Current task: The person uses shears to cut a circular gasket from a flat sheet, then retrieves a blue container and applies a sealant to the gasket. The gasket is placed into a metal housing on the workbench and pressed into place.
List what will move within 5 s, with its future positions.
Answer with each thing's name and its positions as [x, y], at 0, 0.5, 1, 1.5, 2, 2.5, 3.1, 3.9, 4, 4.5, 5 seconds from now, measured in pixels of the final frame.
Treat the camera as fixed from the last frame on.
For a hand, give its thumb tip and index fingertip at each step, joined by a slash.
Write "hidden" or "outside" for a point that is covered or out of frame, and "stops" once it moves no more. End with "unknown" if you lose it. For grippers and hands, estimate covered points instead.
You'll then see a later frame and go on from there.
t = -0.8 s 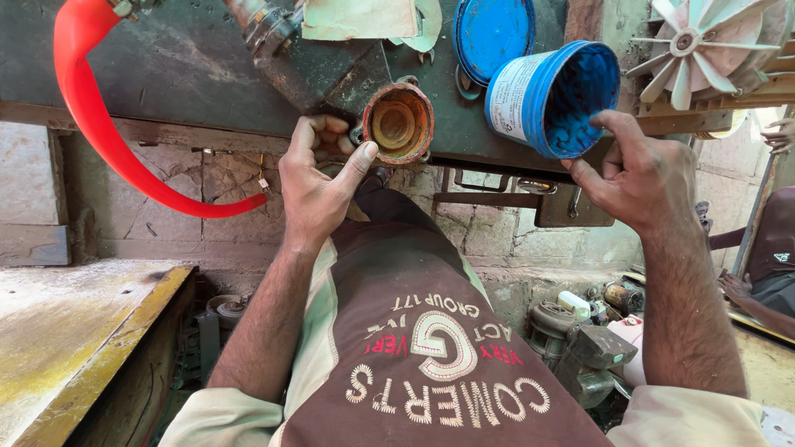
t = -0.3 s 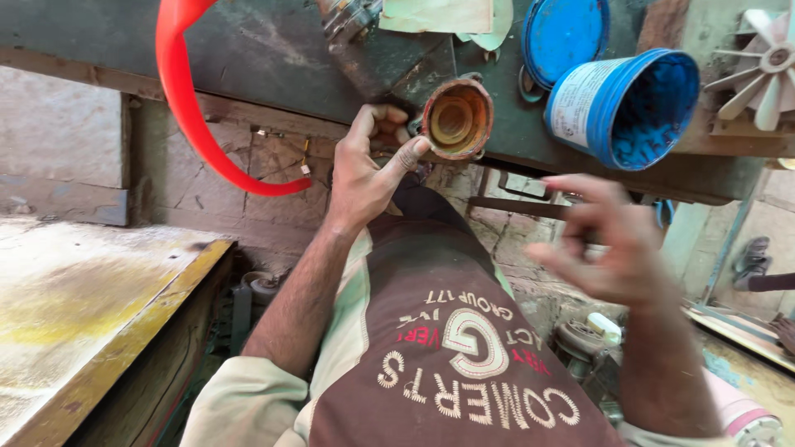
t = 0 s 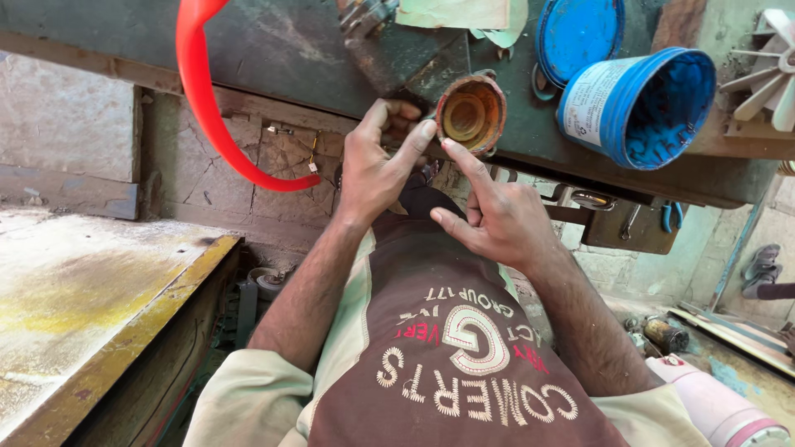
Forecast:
right hand: [437, 220]/[451, 140] [442, 211]/[452, 135] [447, 206]/[455, 136] [461, 161]/[509, 76] [449, 156]/[486, 69] [458, 170]/[486, 88] [449, 167]/[479, 81] [428, 174]/[451, 86] [425, 181]/[446, 92] [436, 165]/[462, 82] [444, 158]/[478, 81]

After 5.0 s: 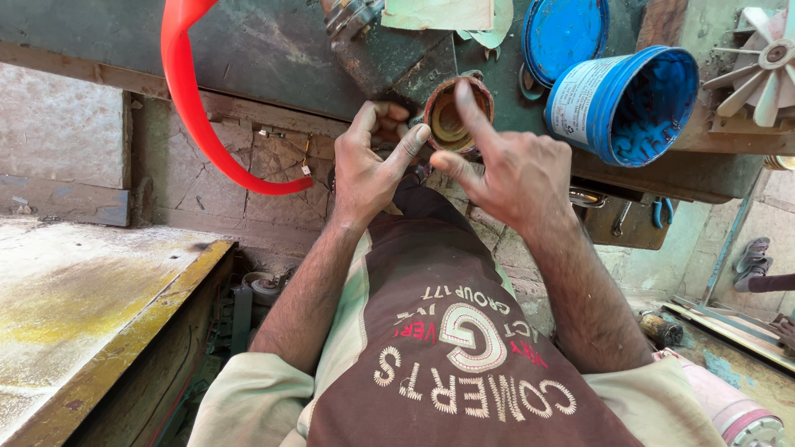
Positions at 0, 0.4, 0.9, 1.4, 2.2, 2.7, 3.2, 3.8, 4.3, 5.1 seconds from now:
left hand: [426, 128]/[407, 117] [428, 128]/[408, 118] [427, 127]/[407, 116] [426, 132]/[407, 118] [430, 130]/[409, 117] [428, 131]/[408, 118] [454, 154]/[405, 123] stops
right hand: [437, 161]/[469, 84] [442, 165]/[482, 83] [449, 170]/[488, 96] [458, 194]/[509, 118] [451, 196]/[481, 128] [453, 195]/[494, 120] [439, 196]/[462, 127] [465, 193]/[491, 130] [463, 188]/[491, 128] [444, 213]/[465, 153]

